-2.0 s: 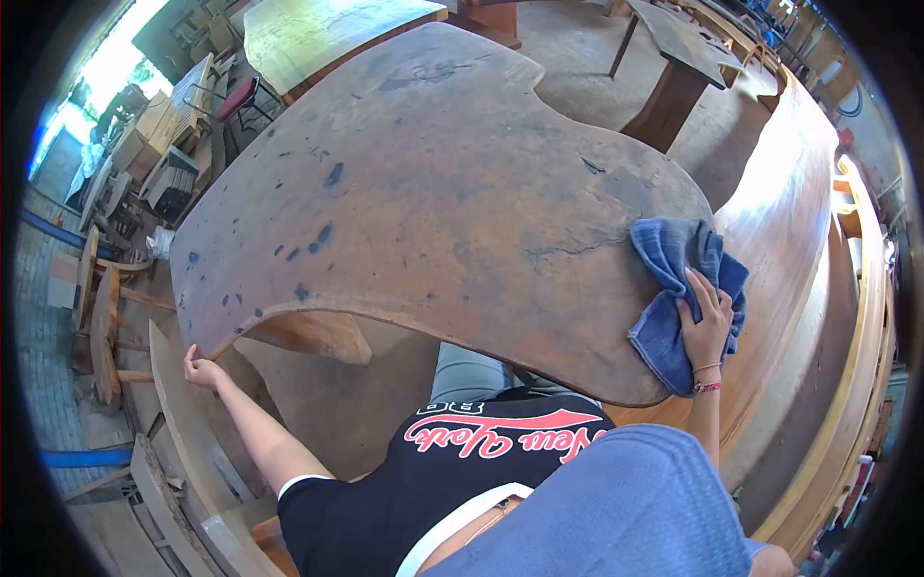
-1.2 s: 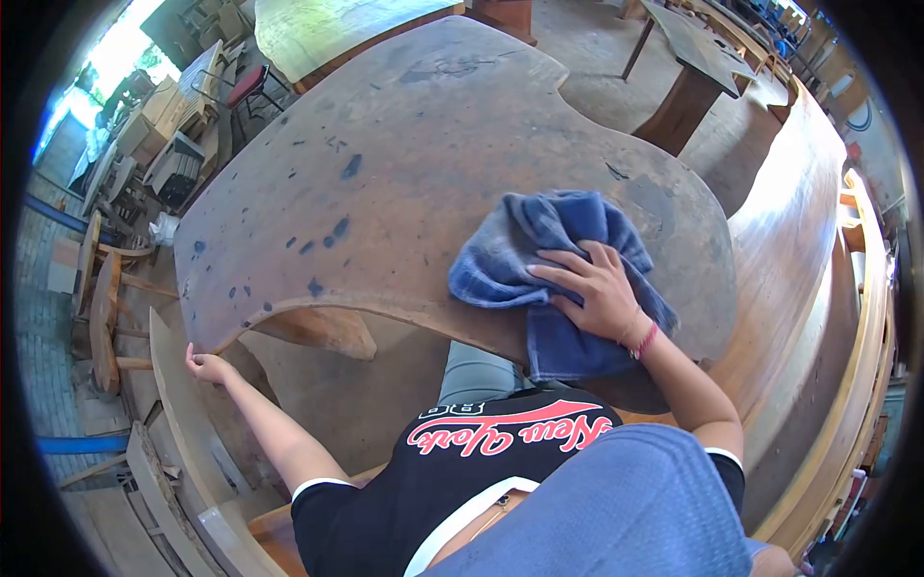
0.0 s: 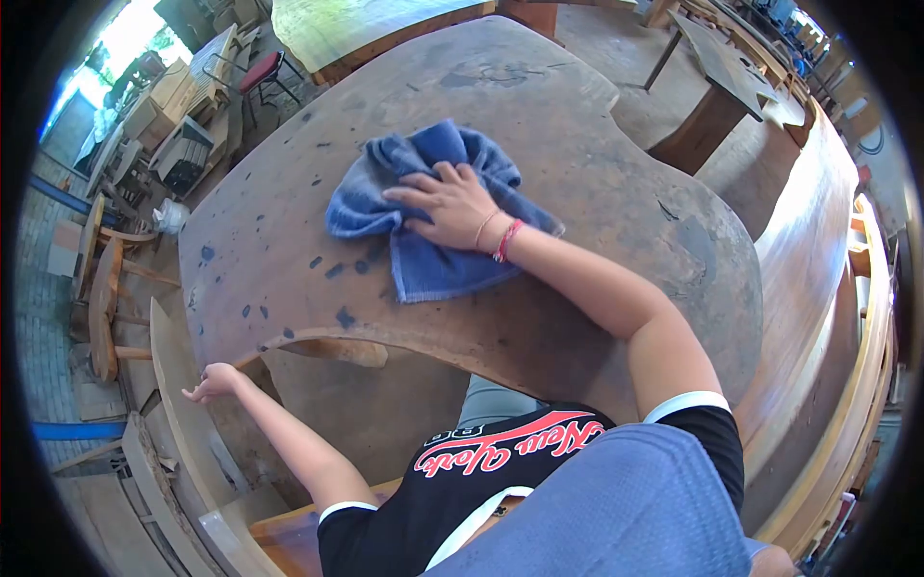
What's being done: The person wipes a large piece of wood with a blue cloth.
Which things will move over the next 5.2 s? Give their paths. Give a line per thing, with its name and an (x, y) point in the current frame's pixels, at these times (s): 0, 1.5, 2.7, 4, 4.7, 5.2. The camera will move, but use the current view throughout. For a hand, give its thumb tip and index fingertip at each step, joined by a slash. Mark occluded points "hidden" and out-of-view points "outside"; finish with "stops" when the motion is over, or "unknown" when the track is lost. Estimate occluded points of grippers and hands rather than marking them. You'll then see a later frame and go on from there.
blue cloth: (436, 205) (509, 255) (674, 287) (434, 149) (651, 232) (726, 322)
left hand: (203, 379)/(186, 394) (202, 365)/(194, 355) (198, 371)/(198, 358) (200, 378)/(198, 371) (200, 372)/(186, 369) (409, 356)/(414, 324)
right hand: (413, 224)/(390, 195) (481, 277)/(461, 242) (654, 287)/(659, 251) (409, 151)/(402, 128) (630, 228)/(631, 194) (718, 316)/(730, 286)

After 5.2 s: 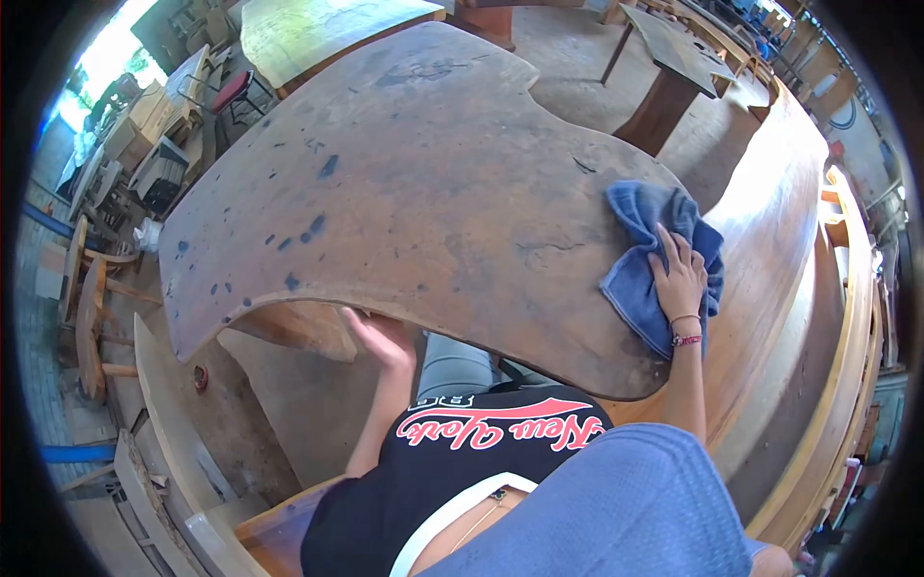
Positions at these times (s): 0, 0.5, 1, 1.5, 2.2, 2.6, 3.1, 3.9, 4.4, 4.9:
blue cloth: (661, 263) (654, 254) (581, 242) (506, 193) (462, 168) (496, 218) (443, 199) (541, 197) (591, 197) (592, 192)
left hand: (344, 310)/(354, 289) (365, 283)/(383, 264) (366, 289)/(381, 267) (367, 292)/(379, 272) (368, 292)/(379, 274) (372, 291)/(380, 274) (358, 293)/(370, 274) stops
right hand: (652, 258)/(659, 226) (647, 257)/(647, 224) (577, 265)/(559, 231) (491, 207)/(474, 173) (443, 180)/(429, 152) (490, 235)/(459, 203) (424, 213)/(403, 182) (529, 203)/(517, 168) (575, 201)/(571, 164) (581, 193)/(575, 161)

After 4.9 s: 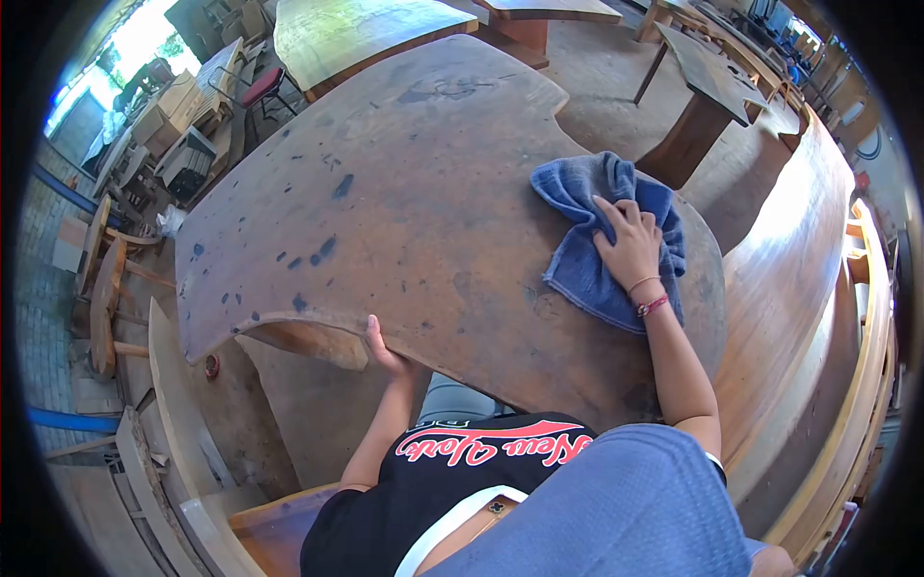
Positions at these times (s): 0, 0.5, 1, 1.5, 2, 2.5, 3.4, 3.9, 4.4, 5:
blue cloth: (612, 235) (517, 280) (466, 287) (447, 237) (456, 173) (423, 196) (666, 307) (645, 318) (535, 315) (404, 200)
right hand: (600, 235)/(597, 201) (513, 297)/(486, 267) (462, 310)/(428, 279) (434, 249)/(411, 218) (434, 174)/(427, 148) (406, 200)/(395, 176) (657, 307)/(667, 273) (636, 327)/(639, 287) (512, 351)/(504, 297) (372, 220)/(367, 185)

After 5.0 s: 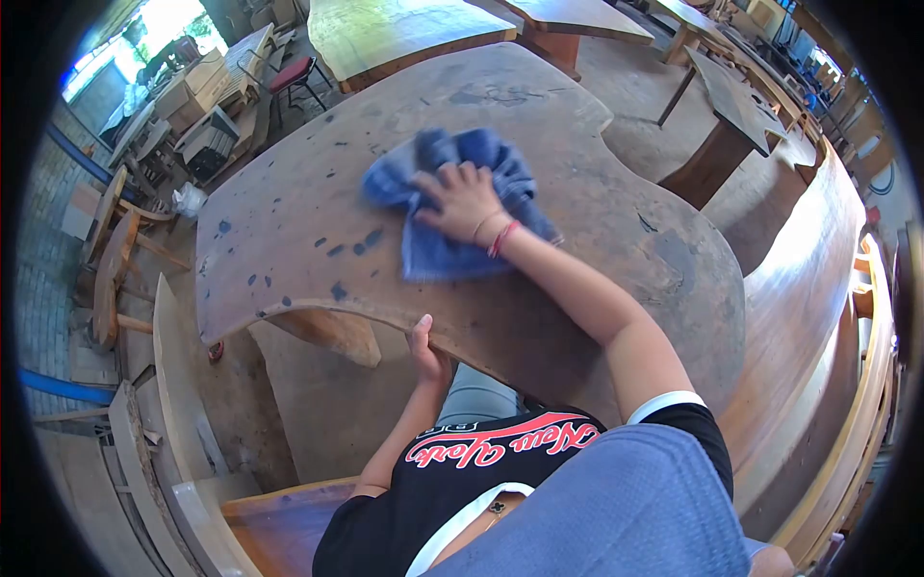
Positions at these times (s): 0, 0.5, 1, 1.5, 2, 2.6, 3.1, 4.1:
blue cloth: (456, 199) (512, 145) (506, 267) (559, 333) (657, 361) (467, 225) (535, 278) (562, 245)
left hand: (419, 320)/(423, 305) (427, 322)/(428, 303) (420, 314)/(438, 314) (595, 361)/(588, 296) (655, 420)/(682, 382) (486, 234)/(476, 198) (550, 307)/(550, 266) (592, 270)/(577, 226)
right hand: (421, 215)/(419, 179) (479, 141)/(487, 116) (486, 284)/(469, 246) (651, 355)/(649, 318) (763, 354)/(766, 341) (754, 337)/(754, 324) (761, 342)/(759, 330) (761, 341)/(757, 329)

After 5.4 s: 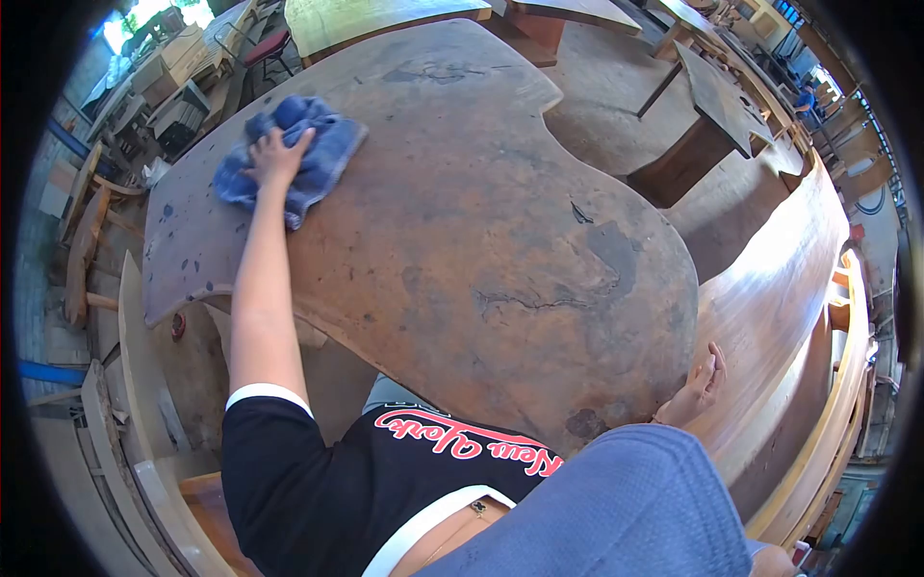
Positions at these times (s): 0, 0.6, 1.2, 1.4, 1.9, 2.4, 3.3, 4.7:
blue cloth: (290, 157) (431, 159) (254, 166) (221, 226) (501, 339) (299, 237) (364, 203) (411, 239)
left hand: (311, 133)/(277, 130) (471, 160)/(444, 126) (267, 146)/(244, 143) (230, 208)/(212, 206) (524, 409)/(529, 360) (321, 242)/(308, 214) (379, 219)/(391, 154) (442, 275)/(460, 230)

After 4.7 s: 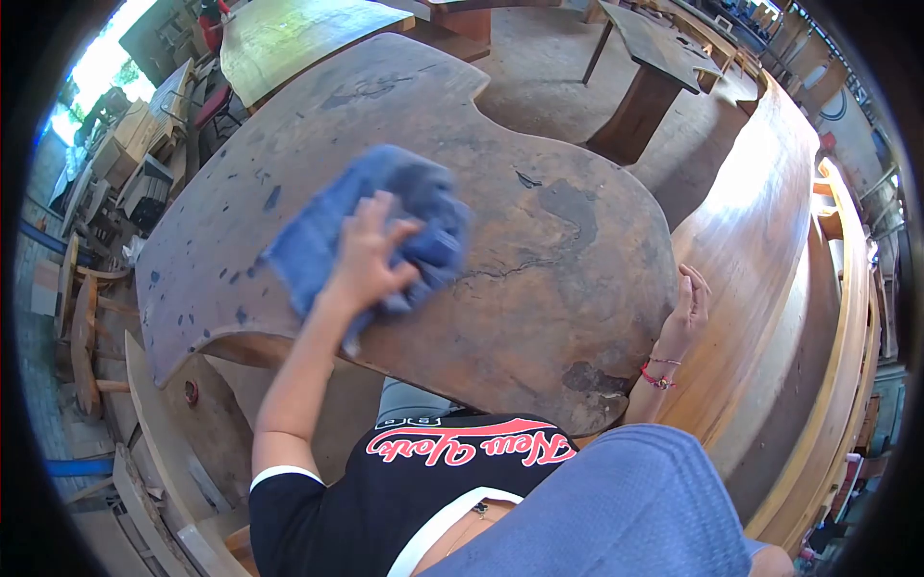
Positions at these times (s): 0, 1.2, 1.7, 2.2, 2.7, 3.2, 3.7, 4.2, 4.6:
blue cloth: (372, 242) (515, 319) (281, 234) (521, 323) (272, 211) (522, 246) (268, 204) (490, 245) (329, 154)
left hand: (410, 269)/(415, 223) (535, 386)/(576, 353) (300, 234)/(295, 198) (527, 384)/(569, 353) (293, 201)/(283, 174) (543, 291)/(574, 255) (295, 193)/(280, 169) (516, 286)/(543, 248) (362, 144)/(347, 120)

